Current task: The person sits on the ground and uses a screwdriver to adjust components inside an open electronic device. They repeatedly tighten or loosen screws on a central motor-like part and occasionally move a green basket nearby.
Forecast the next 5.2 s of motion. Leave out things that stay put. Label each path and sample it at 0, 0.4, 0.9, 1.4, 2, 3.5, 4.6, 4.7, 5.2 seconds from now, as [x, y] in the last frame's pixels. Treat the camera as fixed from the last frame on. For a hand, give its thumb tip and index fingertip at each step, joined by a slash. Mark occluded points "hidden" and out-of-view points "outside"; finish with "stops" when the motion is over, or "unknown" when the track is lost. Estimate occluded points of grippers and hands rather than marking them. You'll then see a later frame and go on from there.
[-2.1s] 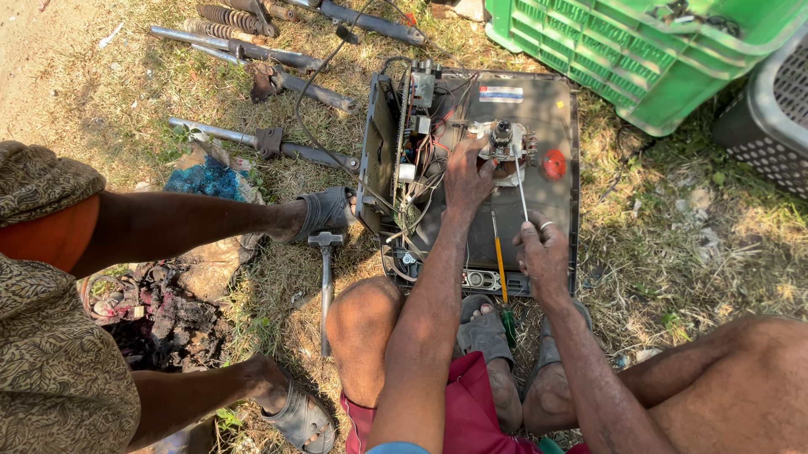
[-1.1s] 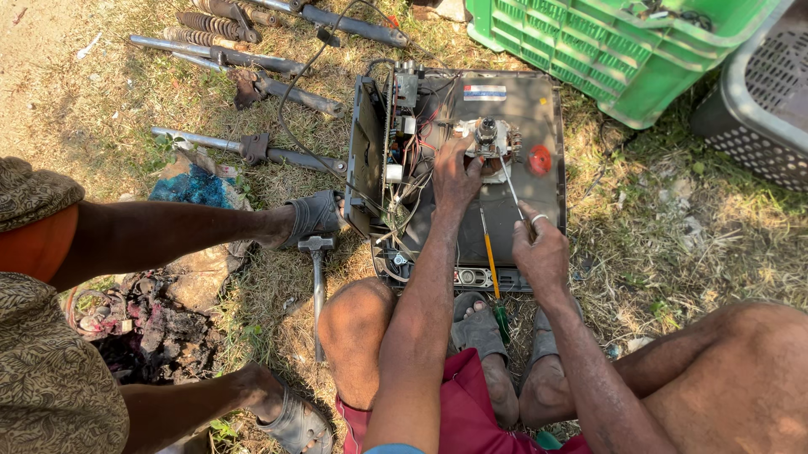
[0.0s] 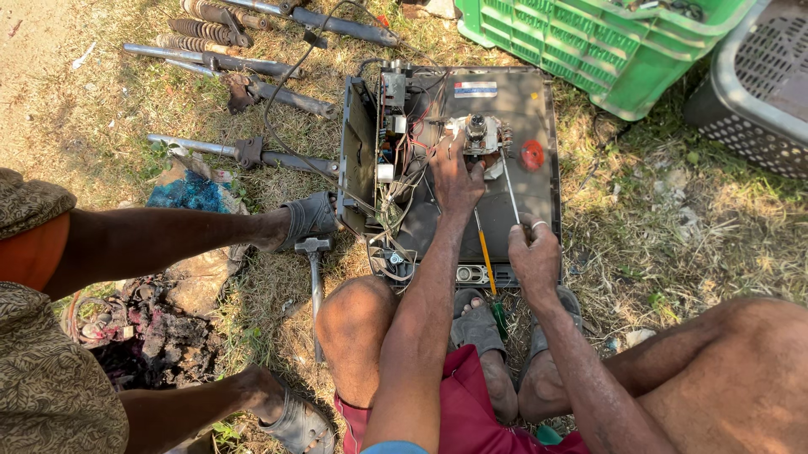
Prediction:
screwdriver with amber handle and steel shaft: [514, 207] [514, 207] [510, 209] [497, 212] [499, 210] [510, 127] [517, 148] [519, 152] [519, 155]
left hand: [485, 163]/[460, 129] [482, 165]/[461, 130] [482, 165]/[461, 130] [467, 159]/[453, 132] [473, 157]/[456, 137] [478, 158]/[469, 165] [477, 163]/[473, 171] [478, 165]/[473, 171] [479, 162]/[472, 163]
right hand: [518, 230]/[523, 218] [518, 232]/[524, 220] [515, 232]/[517, 220] [505, 236]/[507, 225] [506, 235]/[506, 222] [532, 116]/[526, 118] [537, 149]/[533, 144] [544, 158]/[538, 154] [547, 158]/[540, 160]

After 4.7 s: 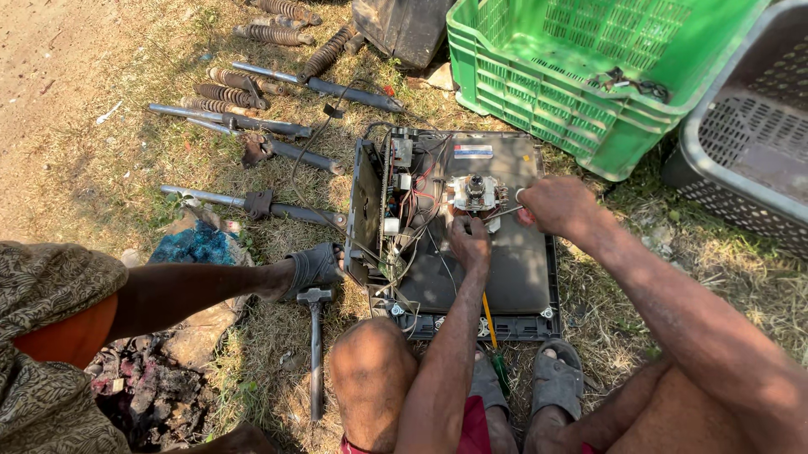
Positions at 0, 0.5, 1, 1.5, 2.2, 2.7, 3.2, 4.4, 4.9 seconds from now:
screwdriver with amber handle and steel shaft: [515, 209] [515, 213] [515, 211] [513, 215] [500, 215] [500, 218] [495, 220] [518, 202] [505, 204]
left hand: [476, 220]/[472, 225] [477, 217]/[470, 218] [469, 216]/[466, 220] [471, 220]/[469, 224] [446, 204]/[450, 204] [441, 192]/[440, 190] [456, 195]/[453, 190] [444, 193]/[441, 184] [452, 198]/[447, 195]
right hand: [538, 216]/[533, 212] [541, 215]/[535, 217] [543, 215]/[532, 214] [540, 220]/[530, 220] [517, 222]/[521, 220] [522, 227]/[527, 223] [513, 230]/[519, 226] [547, 210]/[530, 206] [515, 213]/[516, 203]

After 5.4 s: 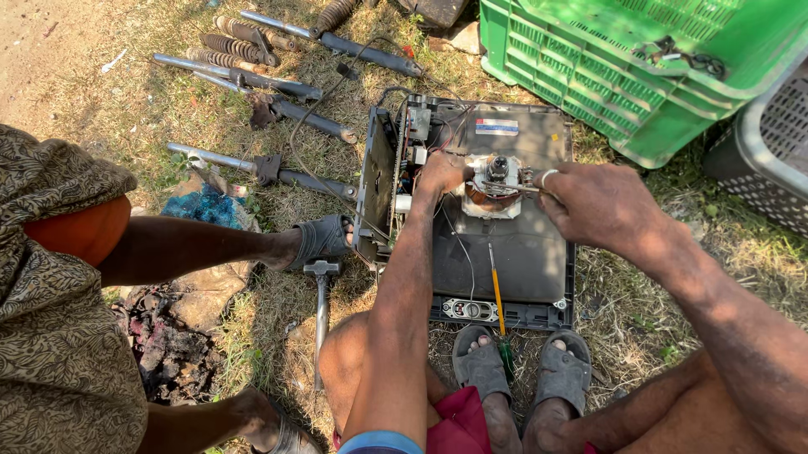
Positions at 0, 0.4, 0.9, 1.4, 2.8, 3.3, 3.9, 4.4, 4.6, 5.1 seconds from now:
screwdriver with amber handle and steel shaft: [530, 189] [520, 184] [504, 182] [507, 192] [501, 207] [507, 205] [519, 209] [510, 205] [529, 200] [581, 145]
left hand: [471, 167]/[466, 165] [467, 164]/[464, 162] [471, 168]/[464, 160] [469, 172]/[464, 165] [464, 164]/[459, 158] [451, 166]/[459, 162] [450, 192]/[458, 186] [455, 178]/[463, 167] [461, 171]/[465, 164] [471, 142]/[471, 136]
right hand: [542, 199]/[548, 196] [539, 191]/[546, 189] [526, 199]/[522, 192] [521, 209]/[531, 207] [510, 229]/[517, 231] [537, 225]/[532, 219] [552, 240]/[550, 229] [535, 234]/[538, 229] [554, 223]/[554, 218] [603, 171]/[604, 162]

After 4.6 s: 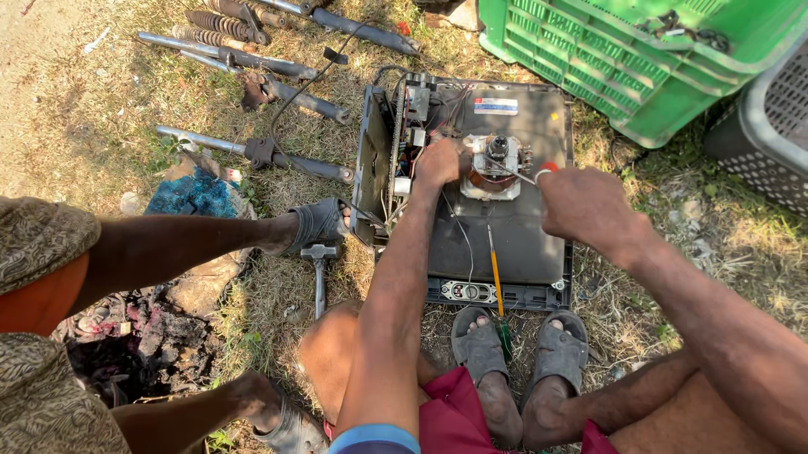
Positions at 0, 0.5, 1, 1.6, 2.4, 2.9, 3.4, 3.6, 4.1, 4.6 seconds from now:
screwdriver with amber handle and steel shaft: [529, 180] [582, 125] [542, 101] [522, 105] [502, 100] [482, 98] [498, 107] [533, 110] [523, 203] [527, 220]
left hand: [459, 152]/[463, 145] [469, 122]/[469, 116] [489, 133]/[493, 129] [481, 157]/[468, 146] [476, 165]/[458, 151] [479, 159]/[462, 153] [484, 169]/[469, 163] [487, 177]/[466, 162] [530, 216]/[542, 221] [531, 242]/[533, 235]
right hand: [554, 203]/[554, 198] [604, 149]/[605, 140] [536, 133]/[536, 126] [525, 129]/[527, 125] [499, 124]/[500, 123] [483, 125]/[500, 111] [495, 128]/[501, 121] [520, 130]/[527, 127] [532, 244]/[535, 211] [521, 252]/[523, 236]

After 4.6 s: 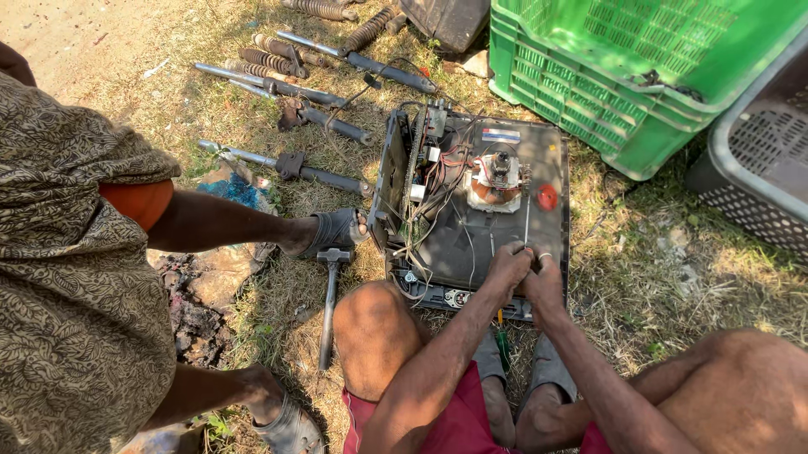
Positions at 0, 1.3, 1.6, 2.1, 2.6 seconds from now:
screwdriver with amber handle and steel shaft: [526, 235] [546, 214] [617, 274] stops
left hand: [530, 253]/[532, 248] [510, 195]/[510, 185] [482, 199]/[482, 190] [491, 199]/[479, 174] [504, 196]/[491, 152]
right hand: [520, 261]/[522, 247] [538, 219]/[533, 226] [503, 285]/[517, 284] [510, 297]/[518, 296] [596, 302]/[626, 303]

